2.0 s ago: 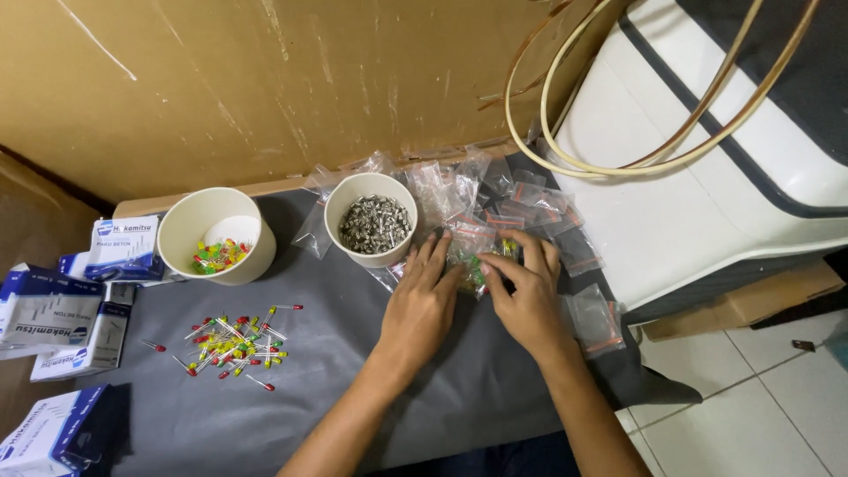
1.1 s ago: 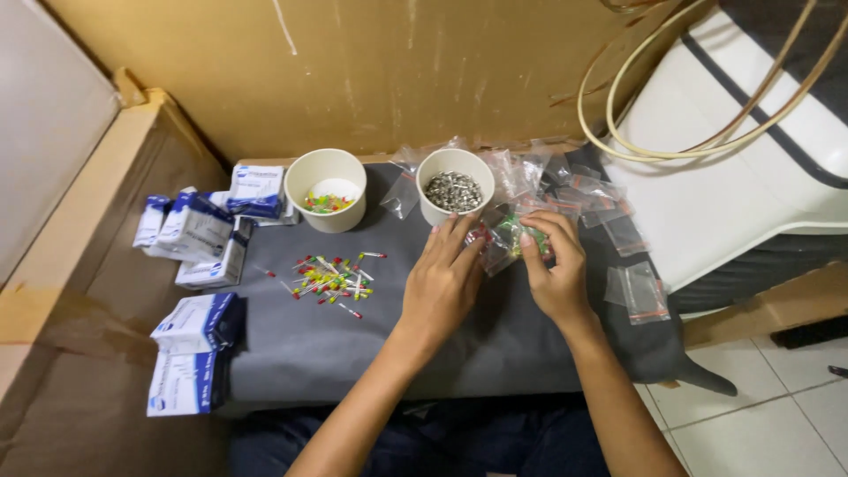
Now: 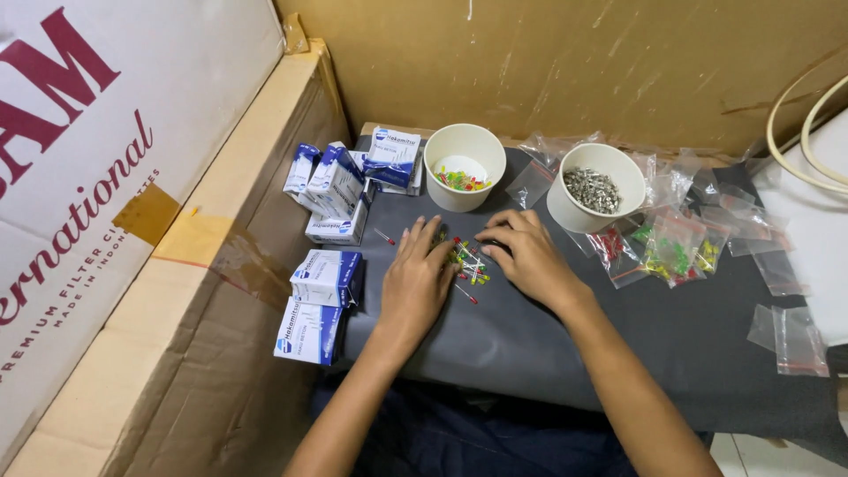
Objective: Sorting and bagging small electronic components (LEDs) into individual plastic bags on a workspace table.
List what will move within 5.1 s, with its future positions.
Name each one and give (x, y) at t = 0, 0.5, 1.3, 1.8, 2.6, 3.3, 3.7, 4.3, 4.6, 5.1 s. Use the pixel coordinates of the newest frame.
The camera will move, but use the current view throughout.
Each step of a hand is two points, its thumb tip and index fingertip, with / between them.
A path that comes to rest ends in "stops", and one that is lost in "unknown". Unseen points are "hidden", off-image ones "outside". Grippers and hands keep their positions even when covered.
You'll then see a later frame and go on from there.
yellow LED: hidden hidden (501, 266) (539, 262) (621, 281) (603, 289) (603, 289) (592, 289) stops
left hand: (455, 268)/(452, 245) (454, 255)/(453, 248) (485, 266)/(486, 264) (505, 272)/(509, 272) (582, 300)/(583, 297) (577, 297)/(575, 284) (567, 290)/(566, 286) (570, 296)/(575, 288) (574, 294)/(572, 285) (570, 287)/(569, 281)
right hand: (487, 250)/(480, 240) (490, 243)/(488, 241) (507, 268)/(507, 258) (542, 272)/(537, 261) (605, 292)/(608, 281) (615, 289)/(609, 280) (613, 291)/(603, 286) (592, 304)/(586, 293) (592, 301)/(588, 294) (598, 299)/(594, 292)

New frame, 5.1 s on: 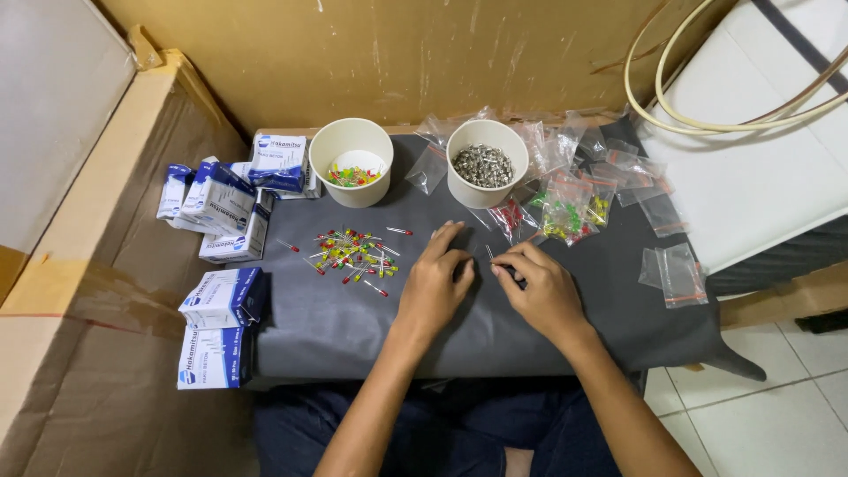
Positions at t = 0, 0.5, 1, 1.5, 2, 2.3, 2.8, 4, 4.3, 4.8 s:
yellow LED: hidden hidden hidden hidden (386, 264) (387, 262) (389, 260) (431, 275) (463, 280) (482, 263)
yellow LED: hidden hidden hidden hidden hidden hidden hidden (403, 261) (432, 261) (475, 256)
left hand: (470, 262)/(468, 257) (444, 252)/(442, 247) (341, 257)/(339, 251) (375, 278)/(368, 269) (375, 272)/(371, 266) (379, 271)/(372, 264) (372, 272)/(369, 264) (397, 269)/(391, 264) (424, 269)/(418, 265) (468, 264)/(463, 260)
right hand: (498, 270)/(494, 263) (494, 259)/(490, 239) (395, 279)/(385, 259) (394, 274)/(384, 260) (394, 269)/(385, 259) (395, 270)/(386, 259) (400, 270)/(396, 256) (437, 280)/(434, 271) (461, 283)/(459, 274) (508, 271)/(510, 259)

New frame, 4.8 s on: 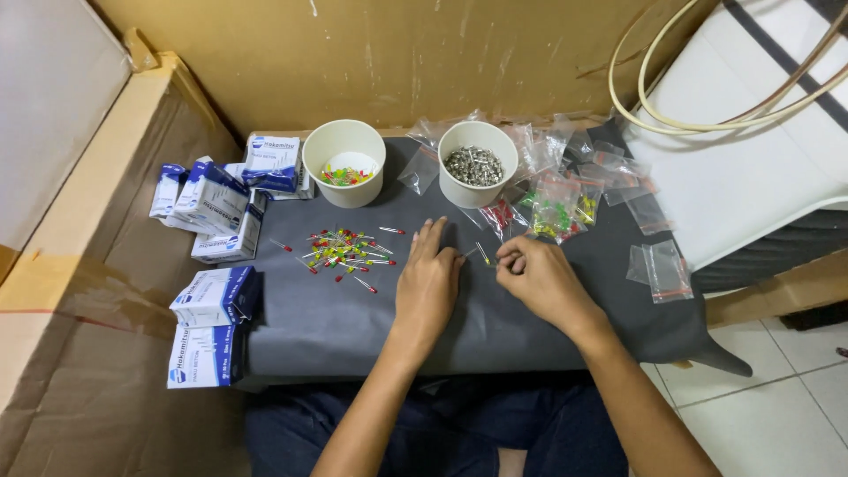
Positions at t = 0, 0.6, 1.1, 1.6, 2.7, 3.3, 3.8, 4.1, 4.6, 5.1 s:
yellow LED: (474, 261) (494, 242) (510, 249) (492, 246) (494, 255) stops
yellow LED: (466, 254) (478, 256) (488, 256) stops
left hand: (460, 262)/(455, 258) (480, 261)/(470, 259) (476, 267)/(472, 261) (477, 269)/(476, 262) (475, 264)/(475, 256) (404, 261)/(401, 252) (331, 268)/(326, 252) (323, 275)/(314, 262) (326, 262)/(320, 250) (328, 262)/(325, 254)
right hand: (499, 268)/(501, 257) (506, 242)/(505, 235) (510, 252)/(508, 247) (513, 256)/(504, 248) (510, 252)/(495, 238) (446, 244)/(437, 223) (359, 258)/(348, 247) (351, 258)/(344, 247) (344, 256)/(336, 245) (343, 257)/(335, 245)

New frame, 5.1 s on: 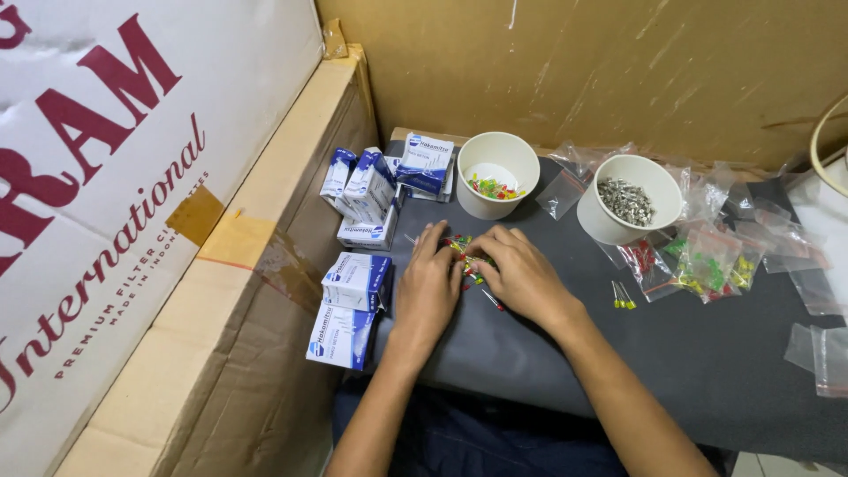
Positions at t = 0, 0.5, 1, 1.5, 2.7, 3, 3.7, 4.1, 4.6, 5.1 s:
yellow LED: hidden hidden hidden (483, 255) (652, 297) (646, 301) (638, 302) (638, 302) (638, 302) hidden
left hand: (460, 269)/(457, 260) (464, 263)/(461, 258) (456, 255)/(454, 255) (462, 258)/(460, 255) (615, 304)/(609, 302) (624, 312)/(613, 303) (623, 315)/(620, 304) (622, 311)/(615, 295) (625, 291)/(635, 280) (519, 268)/(531, 256)
right hand: (477, 267)/(470, 253) (480, 267)/(480, 260) (488, 263)/(484, 254) (492, 258)/(487, 252) (658, 295)/(650, 291) (660, 297)/(646, 295) (674, 305)/(650, 298) (675, 303)/(656, 289) (674, 288)/(665, 277) (576, 287)/(566, 272)

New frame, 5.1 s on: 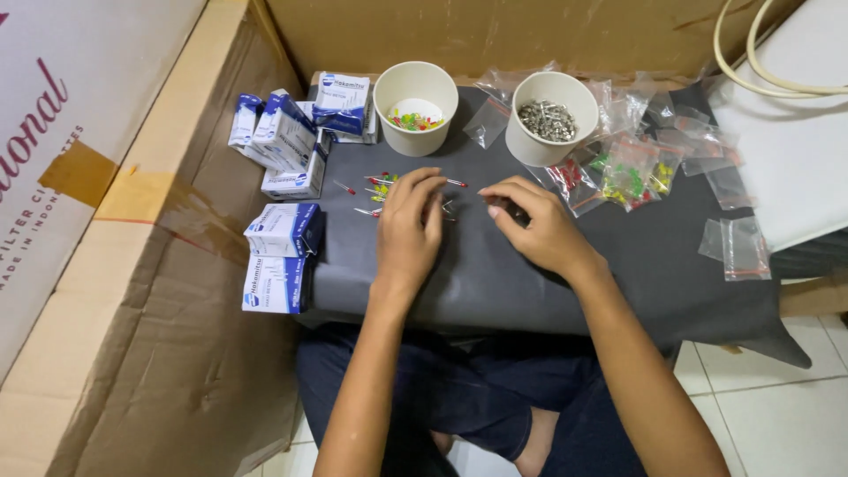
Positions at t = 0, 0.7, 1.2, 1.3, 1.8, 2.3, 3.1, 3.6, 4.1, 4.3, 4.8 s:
left hand: (437, 197)/(445, 183) (372, 203)/(371, 189) (374, 204)/(374, 198) (374, 203)/(374, 199) (372, 200)/(375, 189) (380, 199)/(380, 193) (382, 198)/(380, 188) (381, 198)/(383, 187) (389, 203)/(386, 195) (388, 201)/(384, 194) (381, 194)/(378, 194)
right hand: (493, 209)/(481, 195) (406, 206)/(402, 192) (411, 200)/(406, 194) (408, 197)/(404, 190) (416, 206)/(410, 200) (412, 208)/(407, 193) (415, 201)/(413, 197) (415, 191)/(414, 189) (416, 182)/(413, 182) (414, 181)/(412, 182) (420, 175)/(420, 175)

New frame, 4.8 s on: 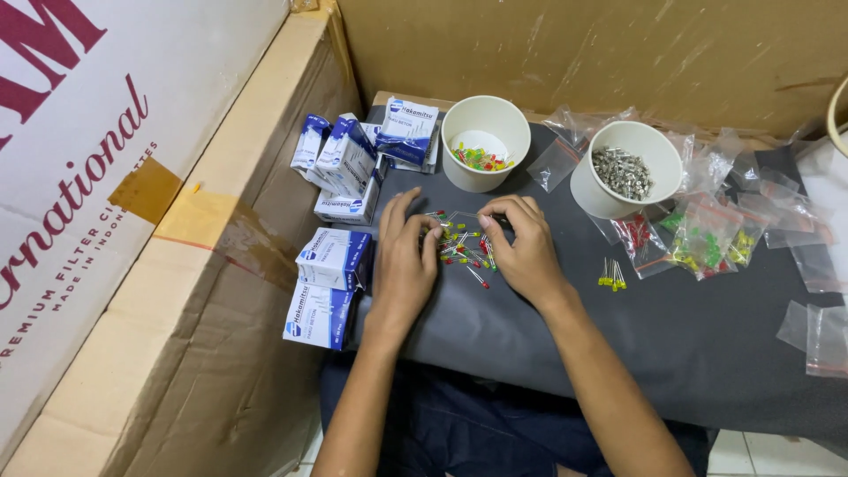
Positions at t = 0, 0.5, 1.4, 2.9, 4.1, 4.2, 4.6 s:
yellow LED: (468, 215) (511, 225) (636, 267) (636, 282) stops
yellow LED: hidden hidden (610, 258) (599, 284) (605, 274) stops
left hand: (439, 232)/(436, 231) (464, 238)/(462, 238) (596, 266)/(593, 266) (582, 292)/(574, 287) (609, 289)/(598, 278) stops
right hand: (483, 216)/(482, 217) (523, 224)/(521, 223) (650, 276)/(649, 269) (644, 286)/(641, 272) stops

